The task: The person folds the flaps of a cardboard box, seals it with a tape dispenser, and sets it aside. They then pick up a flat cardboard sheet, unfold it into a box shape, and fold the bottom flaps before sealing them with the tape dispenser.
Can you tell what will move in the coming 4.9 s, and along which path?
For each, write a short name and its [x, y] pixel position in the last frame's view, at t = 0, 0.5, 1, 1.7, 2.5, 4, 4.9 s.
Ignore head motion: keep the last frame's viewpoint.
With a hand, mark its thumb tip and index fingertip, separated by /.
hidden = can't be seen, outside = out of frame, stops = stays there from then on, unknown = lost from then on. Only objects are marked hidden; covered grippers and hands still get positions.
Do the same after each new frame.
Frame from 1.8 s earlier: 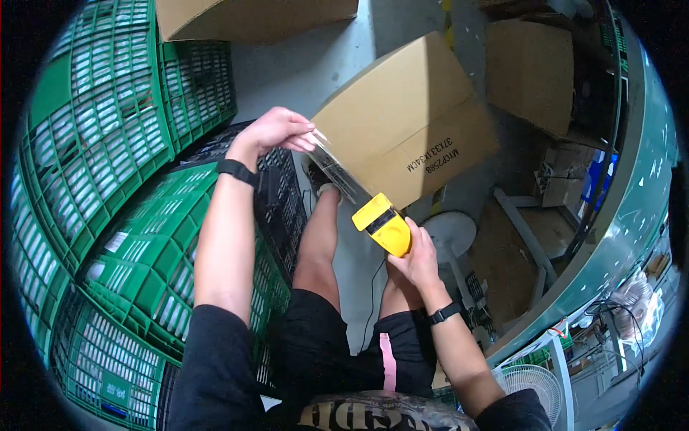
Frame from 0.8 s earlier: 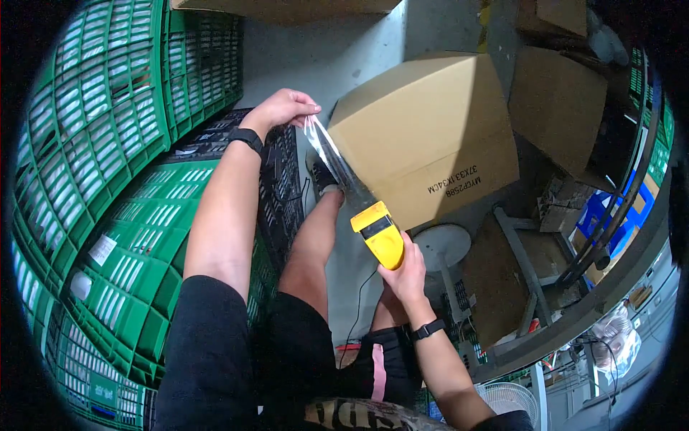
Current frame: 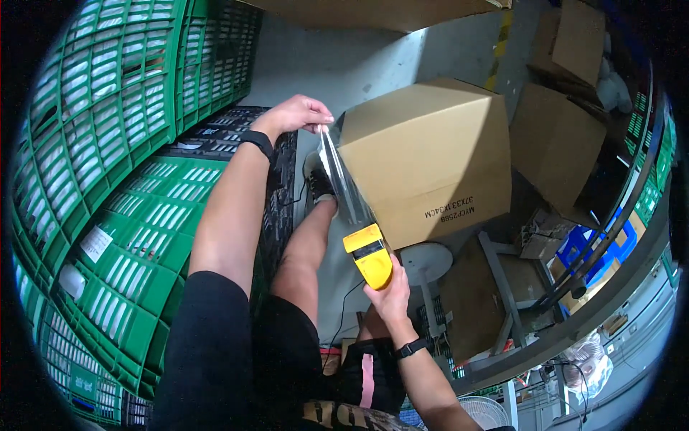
printed cardboard box: [428, 164] [428, 164] [428, 164] [428, 164] [433, 182] [428, 186] [428, 186]
yellow tape dispenser: [368, 255] [374, 252] [375, 249] [375, 254] [400, 281] [399, 275] [404, 249]
left hand: [333, 119]/[332, 124] [346, 133]/[342, 136] [337, 127]/[332, 132] [385, 141]/[366, 130] [374, 117]/[375, 104] [410, 244]/[420, 222] [395, 242]/[391, 240]
right hand: [370, 286]/[395, 256] [374, 280]/[397, 251] [374, 279]/[397, 248] [378, 286]/[401, 257] [394, 299]/[414, 280] [396, 296]/[415, 279] [396, 258]/[412, 241]

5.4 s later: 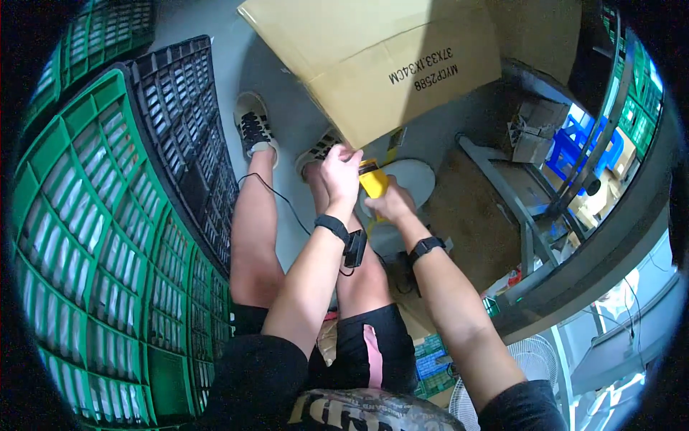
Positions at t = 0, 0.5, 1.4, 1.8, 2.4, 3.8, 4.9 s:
yellow tape dispenser: [372, 180] [376, 183] [376, 178] [382, 188] [389, 187] [386, 192] [398, 196]
left hand: [361, 150]/[351, 147] [349, 148]/[343, 151] [327, 146]/[322, 141] [377, 152]/[362, 132] [335, 136]/[344, 121] [313, 130]/[324, 129] [314, 38]/[289, 40]
right hand: [370, 202]/[388, 184] [374, 204]/[393, 187] [375, 199]/[392, 179] [377, 204]/[395, 185] [386, 206]/[397, 183] [390, 210]/[400, 189] [396, 204]/[395, 201]

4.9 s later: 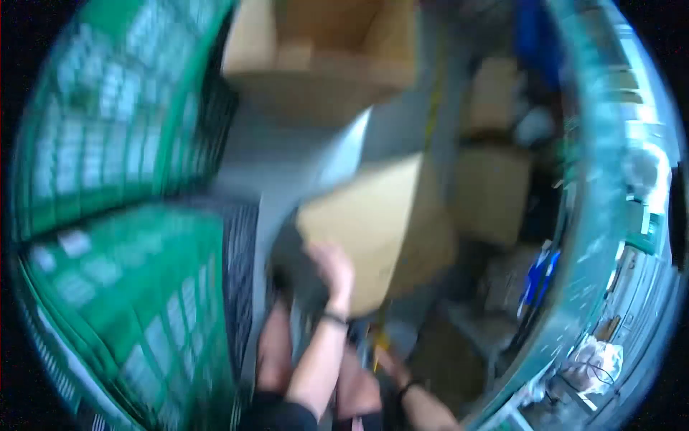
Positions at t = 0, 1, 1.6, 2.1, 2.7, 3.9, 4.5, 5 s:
printed cardboard box: [377, 232] [377, 232] [377, 232] [377, 232] [372, 230] [357, 241] [356, 243] [378, 244]
yellow tape dispenser: [379, 343] [382, 343] [385, 357] [397, 353] [428, 302] [464, 220] [449, 268] [461, 203]
left hand: [332, 236]/[316, 231] [304, 219]/[288, 220] [316, 201]/[303, 193] [314, 251]/[304, 249] [339, 201]/[316, 186] [309, 211]/[296, 201] [314, 230]/[291, 222] [340, 295]/[332, 294]
right hand: [377, 348]/[376, 346] [378, 356]/[379, 360] [382, 367]/[388, 362] [390, 362]/[397, 358] [410, 302]/[422, 301] [462, 232]/[470, 223] [457, 274]/[452, 263] [451, 221]/[455, 203]

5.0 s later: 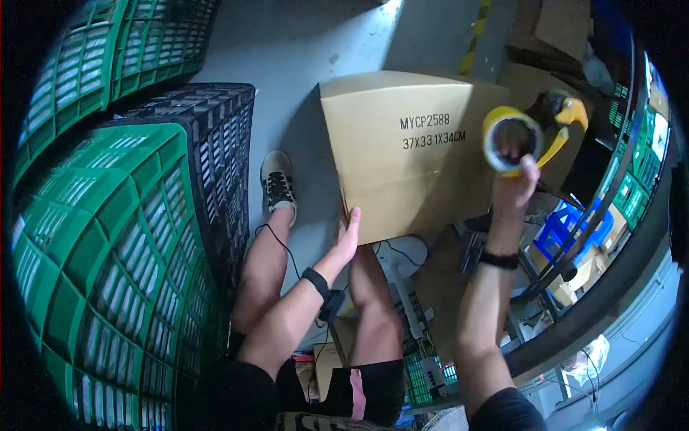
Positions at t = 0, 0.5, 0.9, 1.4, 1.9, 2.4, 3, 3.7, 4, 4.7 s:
yellow tape dispenser: [533, 135] [394, 237] [395, 249] [363, 239] [367, 275] [345, 214] [344, 213] [343, 212] [345, 215] [369, 298]
left hand: [359, 217]/[349, 212] [356, 182]/[366, 181] [376, 212]/[386, 216] [355, 195]/[356, 199] [331, 145]/[331, 153] [330, 81]/[325, 89] [336, 100]/[331, 102] [359, 107]/[343, 103] [372, 110]/[343, 99] [373, 101]/[351, 94]
right hand: [519, 155]/[523, 131] [388, 274]/[419, 230] [392, 286]/[422, 243] [367, 281]/[393, 239] [366, 300]/[393, 268] [340, 258]/[375, 219] unknown

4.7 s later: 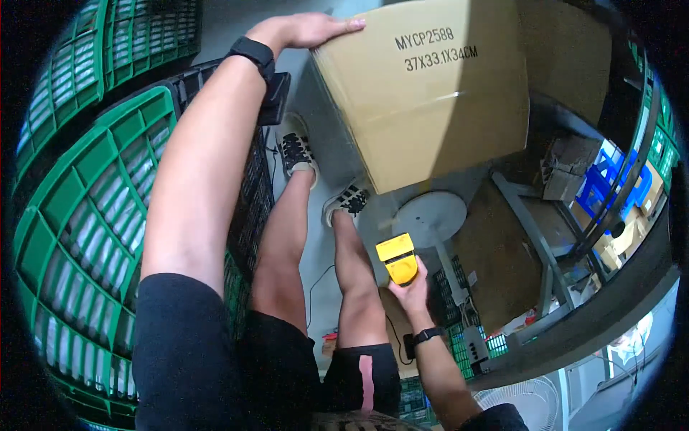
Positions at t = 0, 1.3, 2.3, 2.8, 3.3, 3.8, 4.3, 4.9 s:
yellow tape dispenser: [398, 259] [382, 211] [396, 221] [404, 237] [402, 235] [401, 233] [402, 239] [404, 246]
left hand: [362, 30]/[343, 34] [373, 176]/[363, 170] [362, 176]/[360, 170] [407, 186]/[406, 172] [384, 182]/[381, 171] [357, 173]/[360, 165] [393, 133]/[350, 130] [376, 83]/[319, 87]
right hand: [389, 278]/[415, 253] [375, 235]/[402, 213] [390, 242]/[413, 225] [389, 251]/[410, 235] [390, 249]/[412, 233] [390, 247]/[412, 232] [402, 252]/[414, 236] [398, 268]/[413, 254]

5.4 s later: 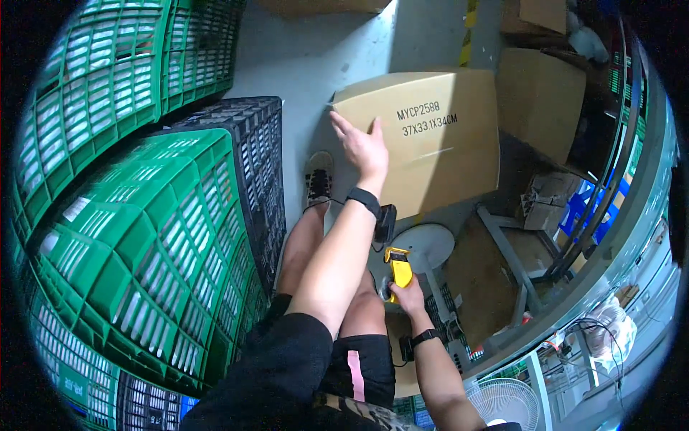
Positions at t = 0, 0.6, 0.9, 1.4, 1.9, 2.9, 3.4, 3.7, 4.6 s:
printed cardboard box: [423, 140] [423, 140] [423, 140] [423, 140] [423, 140] [395, 138] [376, 177] [358, 216] [335, 269]
yellow tape dispenser: [398, 269] [396, 273] [404, 282] [559, 323] [574, 305] hidden hidden hidden hidden
left hand: [373, 118]/[328, 112] [353, 97]/[329, 99] [346, 139]/[341, 138] [304, 212]/[300, 210] [309, 281]/[307, 260] [159, 381]/[135, 367] [138, 378]/[118, 355] [229, 421]/[191, 413] [232, 406]/[229, 397]
right hand: [388, 284]/[402, 274] [391, 287]/[399, 278] [397, 301]/[411, 285] [550, 341]/[551, 319] [569, 320]/[571, 313] [461, 61]/[479, 62] [429, 106]/[442, 101] [396, 165]/[412, 157] [359, 247]/[378, 233]

